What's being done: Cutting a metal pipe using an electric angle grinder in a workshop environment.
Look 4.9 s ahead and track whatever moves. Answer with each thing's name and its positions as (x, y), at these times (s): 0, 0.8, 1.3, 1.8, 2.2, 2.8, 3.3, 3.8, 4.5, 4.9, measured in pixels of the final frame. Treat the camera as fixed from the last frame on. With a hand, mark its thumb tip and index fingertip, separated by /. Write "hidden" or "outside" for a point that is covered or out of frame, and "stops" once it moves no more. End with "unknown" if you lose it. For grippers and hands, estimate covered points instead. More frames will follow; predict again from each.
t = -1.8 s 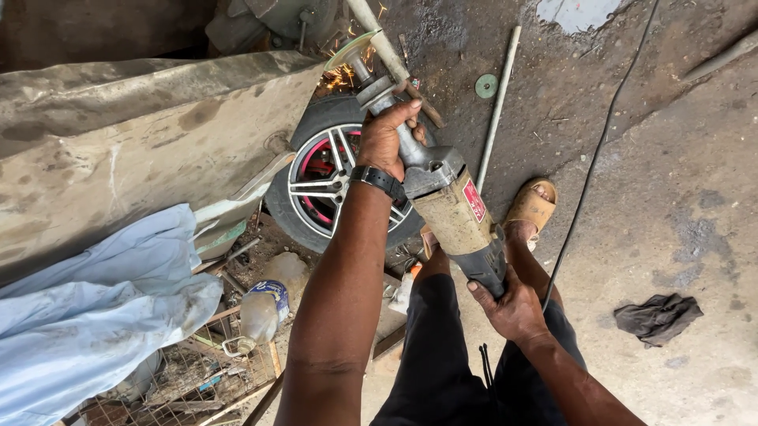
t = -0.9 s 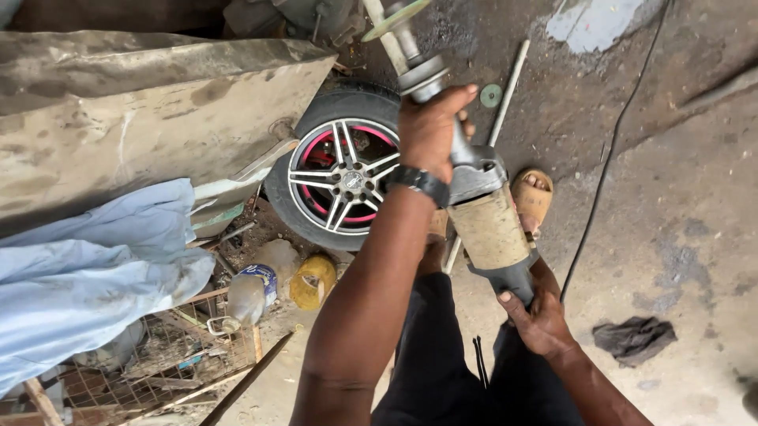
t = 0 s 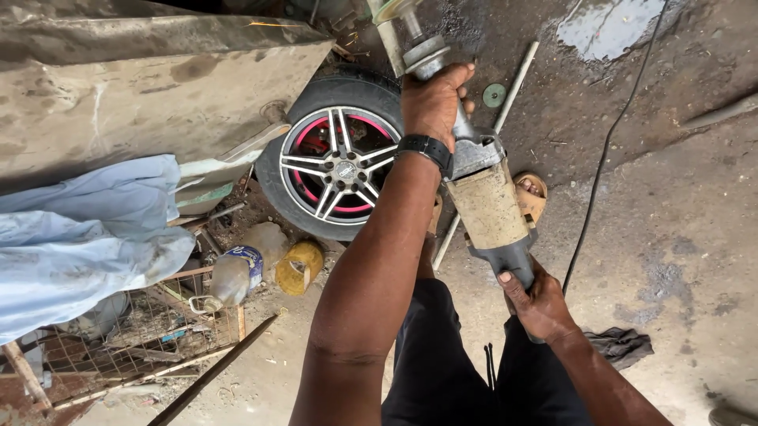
electric angle grinder: (481, 183) (480, 185) (480, 185) (474, 187) (403, 232) (361, 272) (429, 226) (445, 186) (453, 179) (452, 179)
pale metal pipe: (387, 35) (387, 35) (387, 35) (387, 35) (387, 35) (391, 4) (376, 4) stops
left hand: (474, 69)/(454, 61) (471, 71)/(456, 70) (470, 72)/(458, 71) (465, 76)/(455, 75) (340, 172)/(334, 161) (309, 263)/(299, 247) (379, 156)/(379, 165) (426, 94)/(425, 93) (437, 87)/(434, 88) (439, 88)/(435, 88)
right hand: (500, 275)/(500, 265) (497, 276)/(504, 285) (498, 276)/(506, 284) (495, 277)/(500, 254) (480, 176)/(486, 171) (415, 62)/(421, 54) (480, 233)/(469, 244) (468, 246)/(489, 222) (475, 239)/(493, 219) (473, 239)/(496, 214)

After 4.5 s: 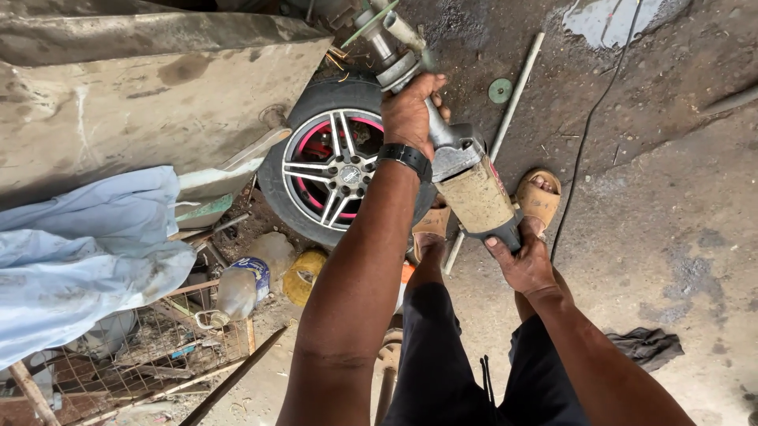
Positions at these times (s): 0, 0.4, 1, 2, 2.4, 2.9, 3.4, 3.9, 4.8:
electric angle grinder: (464, 178) (464, 178) (466, 203) (426, 160) (423, 156) (420, 156) (422, 156) stops
left hand: (443, 80)/(440, 82) (446, 81)/(441, 81) (444, 102)/(437, 116) (394, 25)/(402, 27) (397, 24)/(404, 27) (402, 29)/(406, 31) (404, 29)/(407, 31) (406, 27)/(409, 28) (410, 23)/(411, 26)
right hand: (491, 241)/(508, 219) (489, 242)/(511, 214) (489, 258)/(518, 233) (459, 268)/(477, 268) (454, 262)/(470, 262) (448, 264)/(460, 272) (448, 262)/(458, 272) (449, 261)/(462, 271) (449, 259)/(464, 257)

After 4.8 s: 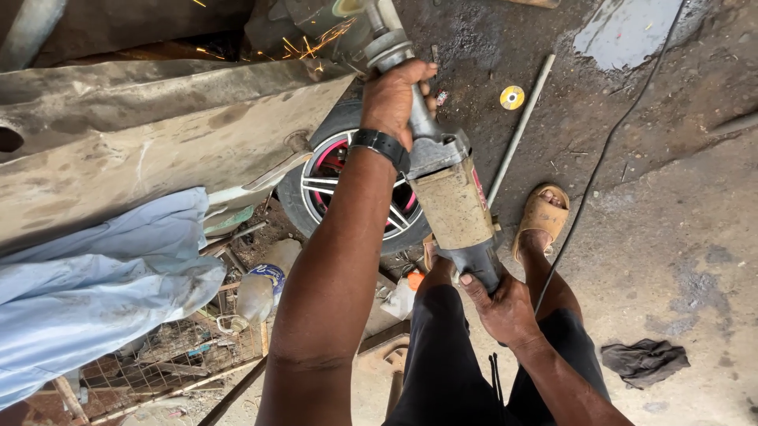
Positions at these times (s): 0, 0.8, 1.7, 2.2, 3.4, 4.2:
left hand: (433, 67)/(433, 69) (419, 77)/(414, 77) (426, 75)/(426, 72) (419, 90)/(418, 88) (421, 61)/(419, 68) (429, 64)/(426, 69)
right hand: (464, 280)/(477, 275) (465, 282)/(482, 291) (473, 279)/(491, 280) (469, 283)/(487, 284) (468, 280)/(480, 279) (472, 279)/(485, 286)

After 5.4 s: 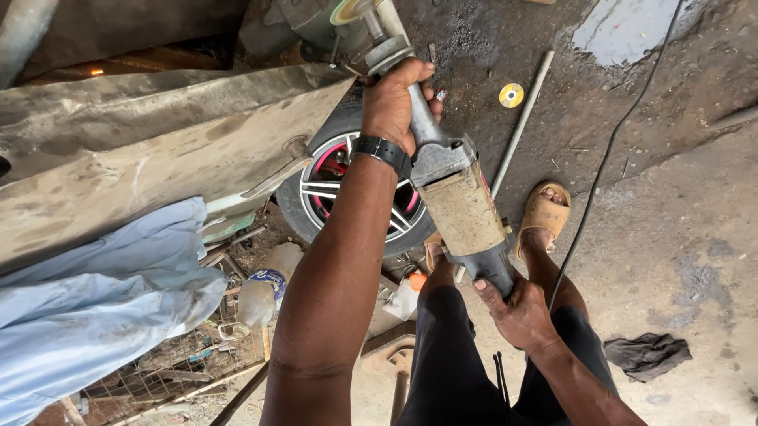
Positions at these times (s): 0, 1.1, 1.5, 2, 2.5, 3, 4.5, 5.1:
electric angle grinder: (454, 187) (452, 186) (455, 187) (451, 186) (438, 191) (445, 191) (473, 202) (492, 174)
left hand: (435, 67)/(429, 75) (431, 67)/(428, 77) (436, 66)/(432, 74) (428, 71)/(425, 77) (415, 82)/(412, 86) (426, 71)/(425, 76) (472, 89)/(453, 75) (490, 73)/(484, 78)
right hand: (477, 284)/(490, 292) (475, 282)/(490, 284) (475, 282)/(492, 280) (473, 282)/(491, 284) (464, 283)/(481, 289) (467, 281)/(484, 292) (498, 292)/(498, 305) (519, 271)/(516, 289)

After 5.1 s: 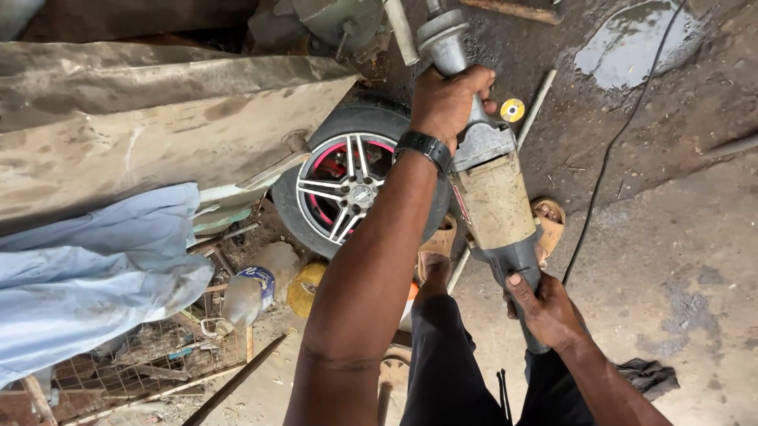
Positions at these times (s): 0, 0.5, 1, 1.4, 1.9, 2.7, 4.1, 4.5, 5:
electric angle grinder: (489, 175) (488, 173) (489, 170) (488, 171) (486, 173) (482, 173) (378, 306) (432, 266) (442, 190)
left hand: (494, 73)/(487, 76) (488, 70)/(482, 74) (487, 68)/(479, 75) (484, 71)/(480, 77) (480, 72)/(477, 78) (477, 74)/(477, 79) (327, 304)/(322, 308) (386, 197)/(387, 217) (431, 95)/(429, 97)
right hand: (510, 276)/(506, 295) (507, 270)/(505, 287) (509, 269)/(517, 291) (510, 270)/(519, 296) (505, 269)/(514, 299) (504, 270)/(508, 296) (458, 5)/(457, 19) (479, 306)/(496, 267) (454, 265)/(482, 261)

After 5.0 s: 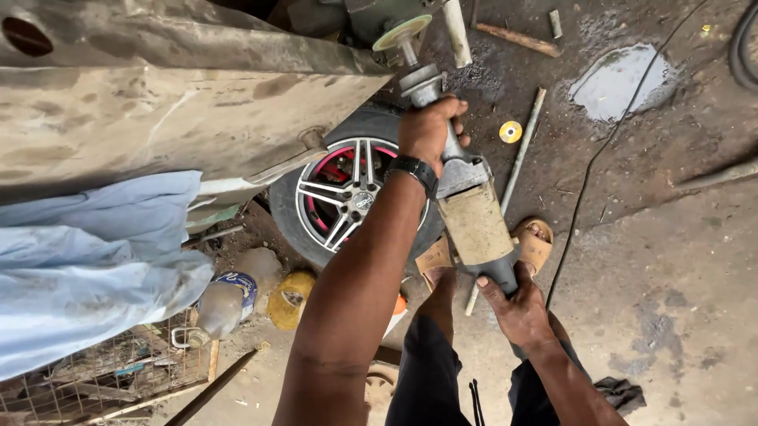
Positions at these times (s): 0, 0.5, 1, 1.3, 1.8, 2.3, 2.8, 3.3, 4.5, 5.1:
electric angle grinder: (468, 201) (470, 195) (470, 187) (471, 191) (467, 189) (459, 200) (430, 269) (418, 316) (496, 196) (496, 183)
pale metal pipe: (456, 32) (456, 32) (456, 32) (456, 32) (456, 32) (456, 32) (456, 9) (460, 19) (455, 25) (455, 25)
left hand: (468, 105)/(464, 108) (474, 100)/(471, 101) (474, 97)/(471, 100) (473, 99)/(469, 99) (472, 101)/(467, 100) (455, 113)/(457, 116) (432, 247)/(420, 236) (397, 293)/(386, 287) (490, 103)/(488, 107) (486, 94)/(485, 96)
right hand: (473, 278)/(498, 276) (474, 269)/(499, 270) (482, 272)/(501, 259) (481, 269)/(497, 260) (477, 269)/(497, 251) (475, 257)/(496, 250) (434, 37)/(463, 36) (439, 57)/(475, 23) (519, 268)/(523, 272) (508, 252)/(521, 256)

